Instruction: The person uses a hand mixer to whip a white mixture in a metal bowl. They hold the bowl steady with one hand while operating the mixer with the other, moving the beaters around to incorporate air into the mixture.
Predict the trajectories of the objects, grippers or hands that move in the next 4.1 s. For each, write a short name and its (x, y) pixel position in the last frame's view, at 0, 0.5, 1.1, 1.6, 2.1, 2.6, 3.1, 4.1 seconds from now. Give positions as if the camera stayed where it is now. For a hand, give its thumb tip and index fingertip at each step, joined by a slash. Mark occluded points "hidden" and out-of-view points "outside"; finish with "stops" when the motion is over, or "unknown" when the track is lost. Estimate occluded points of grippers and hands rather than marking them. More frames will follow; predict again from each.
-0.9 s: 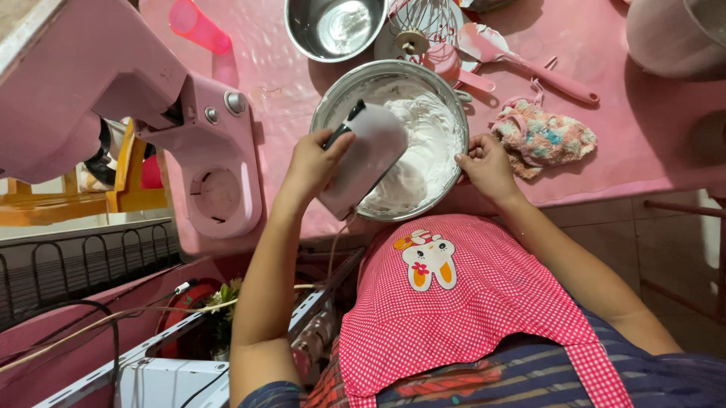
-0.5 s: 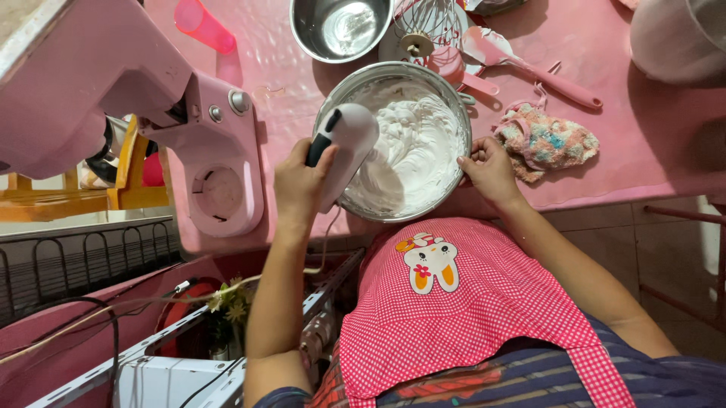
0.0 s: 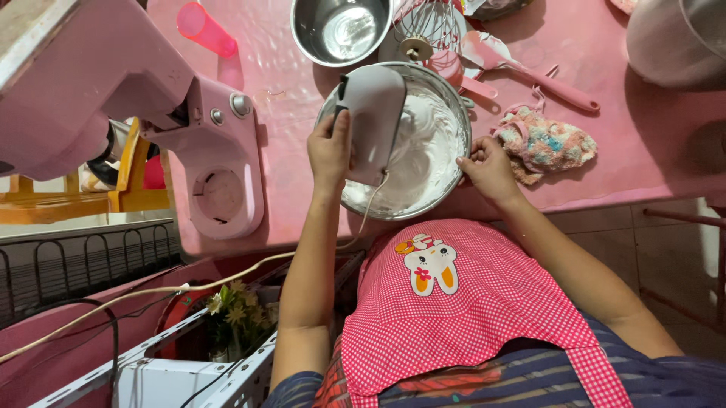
white electric hand mixer: (370, 122) (389, 171) (319, 141) (394, 102) (364, 189) (330, 145) (351, 121) (344, 147)
left hand: (350, 115)/(352, 124) (365, 164)/(366, 177) (308, 135)/(294, 149) (377, 87)/(374, 106) (366, 185)/(351, 193) (317, 136)/(308, 150) (326, 106)/(332, 123) (337, 136)/(320, 153)

